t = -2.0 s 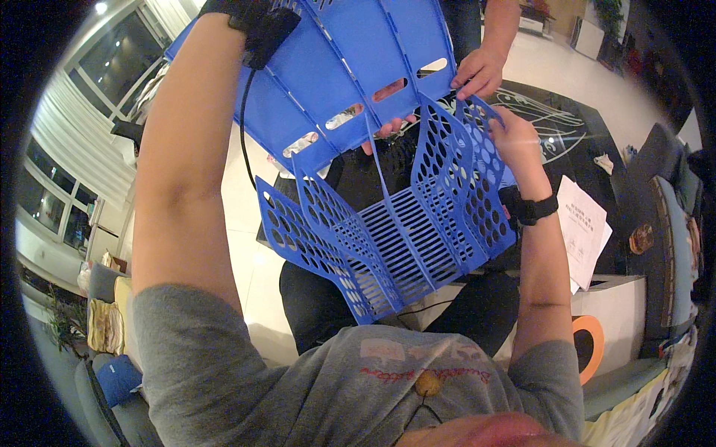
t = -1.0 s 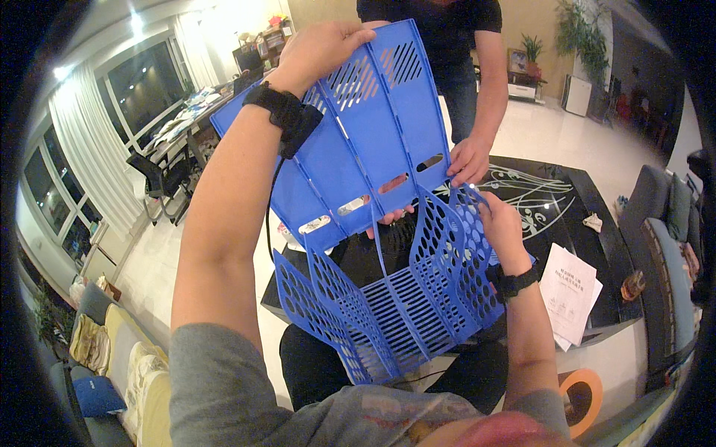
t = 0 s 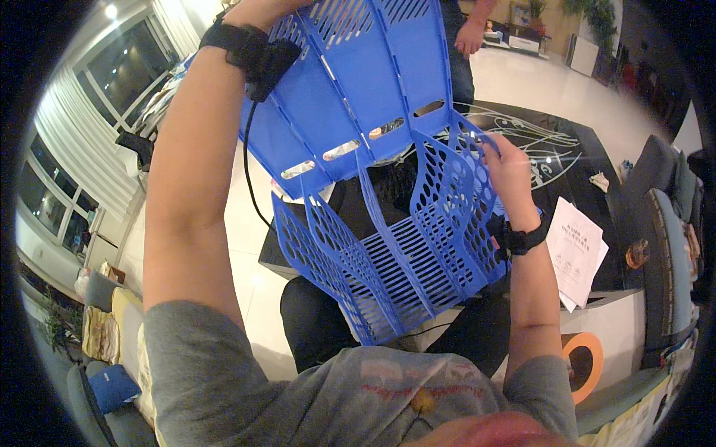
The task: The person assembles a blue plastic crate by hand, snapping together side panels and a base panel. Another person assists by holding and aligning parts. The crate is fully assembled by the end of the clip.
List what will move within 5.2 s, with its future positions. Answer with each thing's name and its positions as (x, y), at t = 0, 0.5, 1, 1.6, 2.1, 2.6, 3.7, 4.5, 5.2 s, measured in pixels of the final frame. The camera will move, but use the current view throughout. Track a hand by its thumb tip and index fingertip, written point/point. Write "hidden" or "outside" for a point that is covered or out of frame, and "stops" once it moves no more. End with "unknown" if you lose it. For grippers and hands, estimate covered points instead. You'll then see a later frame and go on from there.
large blue slotted panel: (341, 84) (356, 119) (359, 118) (355, 98) (358, 103) (348, 94) (344, 82) (347, 92) (368, 87)
left hand: outside (410, 29)/(397, 27) (419, 25)/(406, 21) outside outside outside outside outside outside
right hand: (482, 146)/(481, 136) (486, 129)/(487, 121) (487, 136)/(489, 127) (491, 149)/(499, 130) (460, 156)/(473, 131) (438, 148)/(443, 142) (432, 151)/(437, 147) (443, 140)/(455, 125) (449, 196)/(469, 165)

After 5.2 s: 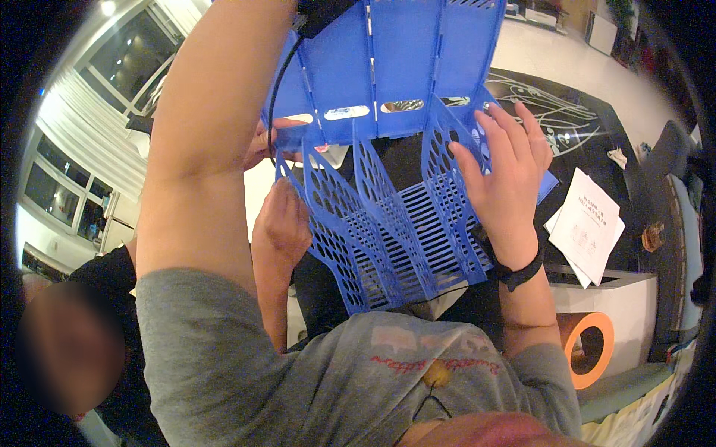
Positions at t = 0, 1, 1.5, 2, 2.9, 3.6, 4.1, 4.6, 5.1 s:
blue crate base with perforated dividers: (403, 212) (398, 217) (404, 209) (402, 212) (407, 215) (405, 211) (407, 199) (398, 203) (414, 198)
large blue slotted panel: (371, 45) (381, 49) (368, 35) (370, 40) (369, 43) (372, 50) (362, 38) (371, 46) (395, 40)
left hand: outside outside outside outside outside outside outside outside (265, 113)/(254, 95)
right hand: (458, 151)/(479, 118) (417, 174)/(408, 140) (420, 171)/(409, 137) (417, 168)/(405, 136) (412, 166)/(408, 153) (549, 119)/(547, 100) (495, 69)/(466, 69) (478, 64)/(462, 69) (484, 65)/(466, 86)

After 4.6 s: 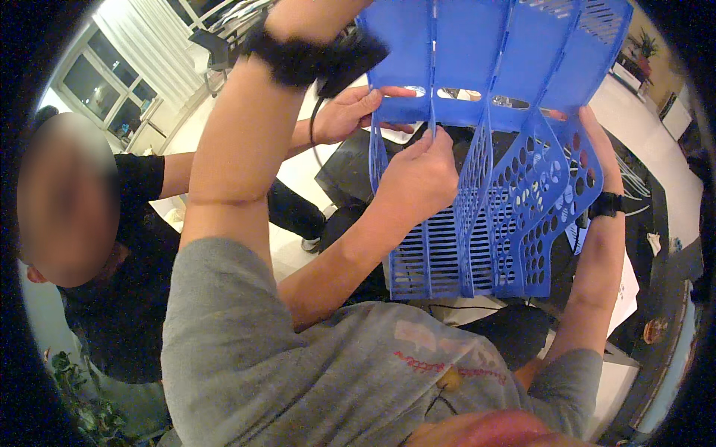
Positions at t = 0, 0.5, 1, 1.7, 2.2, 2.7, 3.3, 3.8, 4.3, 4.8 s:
blue crate base with perforated dividers: (470, 203) (472, 203) (469, 202) (472, 196) (480, 191) (475, 190) (476, 192) (473, 194) (484, 192) (478, 192)
left hand: outside (367, 60)/(358, 39) (387, 75)/(404, 76) (379, 71)/(393, 71) outside outside outside unknown
right hand: (580, 104)/(561, 101) (584, 107)/(559, 118) (587, 113)/(562, 118) (582, 116)/(558, 112) (580, 192)/(593, 170) (540, 158)/(544, 138) (540, 152)/(547, 134) (537, 157)/(543, 137) (538, 157)/(549, 140) (590, 176)/(614, 161)

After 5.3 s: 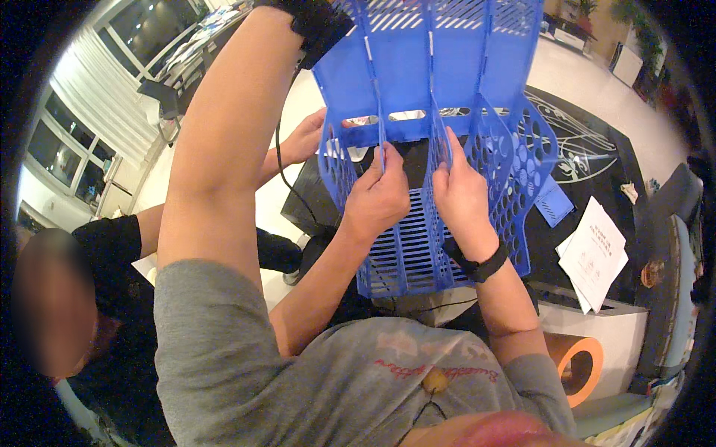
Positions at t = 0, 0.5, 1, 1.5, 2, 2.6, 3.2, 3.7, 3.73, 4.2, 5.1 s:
blue crate base with perforated dividers: (431, 201) (424, 204) (419, 198) (421, 198) (426, 198) (430, 202) (432, 206) (432, 200) (433, 201) (437, 196) (430, 183)
large blue slotted panel: (431, 58) (436, 60) (428, 62) (424, 69) (420, 69) (414, 73) (422, 93) (428, 96) (430, 97) (436, 94) (438, 80)
left hand: outside outside outside outside outside outside (507, 34)/(494, 18) (305, 161)/(286, 111) (319, 183)/(296, 133) (368, 225)/(360, 187) (381, 187)/(366, 151)
right hand: (442, 166)/(452, 130) (444, 167)/(450, 131) (446, 166)/(449, 133) (441, 169)/(443, 132) (436, 169)/(439, 134) (430, 174)/(434, 137) (429, 174)/(437, 142) (522, 191)/(525, 169) (521, 196)/(523, 175) (521, 209)/(517, 193) (580, 139)/(586, 119)

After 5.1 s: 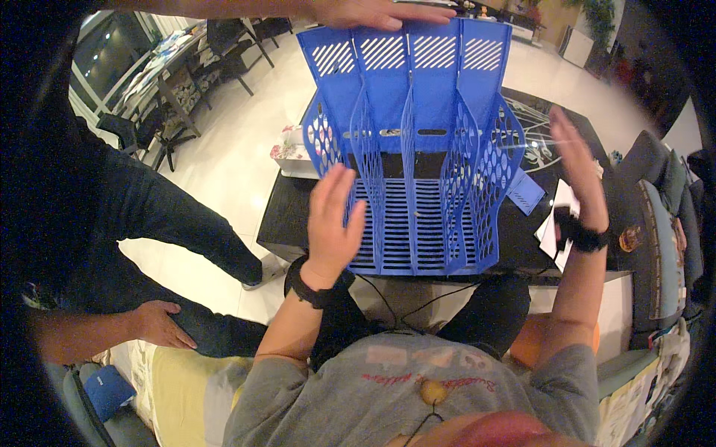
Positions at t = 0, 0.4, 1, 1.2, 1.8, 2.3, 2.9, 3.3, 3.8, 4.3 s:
large blue slotted panel: (409, 87) (411, 83) (408, 93) (408, 96) (406, 122) (406, 122) (408, 124) stops
left hand: (361, 201)/(343, 165) (424, 173)/(400, 128) (408, 175)/(398, 129) (409, 174)/(399, 130) (411, 181)/(382, 128) (284, 92)/(294, 72) (294, 66)/(313, 67) (311, 69)/(319, 68) (293, 118)/(288, 98) (335, 196)/(330, 170)
right hand: (548, 128)/(550, 108) outside (456, 14)/(470, 24) (456, 14)/(455, 20) (504, 61)/(500, 57) (522, 52)/(504, 46) (503, 56)/(487, 61) (493, 53)/(478, 69) (540, 111)/(524, 99) (505, 156)/(502, 147)

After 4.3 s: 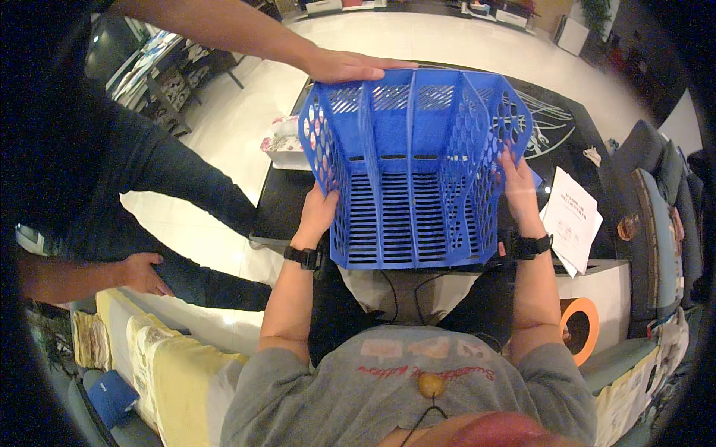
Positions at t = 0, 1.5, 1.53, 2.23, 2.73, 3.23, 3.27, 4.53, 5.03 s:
blue crate base with perforated dividers: (412, 179) (419, 170) stops
narrow blue plastic strip panel: (533, 179) (533, 179) (533, 179) (533, 179) (518, 173) (523, 178) (525, 178) (512, 199) (512, 199)
left hand: (335, 191)/(329, 164) (392, 126)/(370, 92) (393, 126)/(371, 91) (380, 228)/(369, 195) (382, 236)/(378, 205) (386, 243)/(386, 221) (388, 242)/(389, 221) (391, 229)/(394, 210) (389, 231)/(396, 211)
right hand: (506, 149)/(503, 139) (489, 203)/(486, 185) (488, 203)/(485, 184) (525, 200)/(534, 190) (522, 195)/(524, 194) (539, 193)/(542, 192) (543, 190)/(547, 190) (432, 176)/(427, 169) (426, 174)/(427, 170)

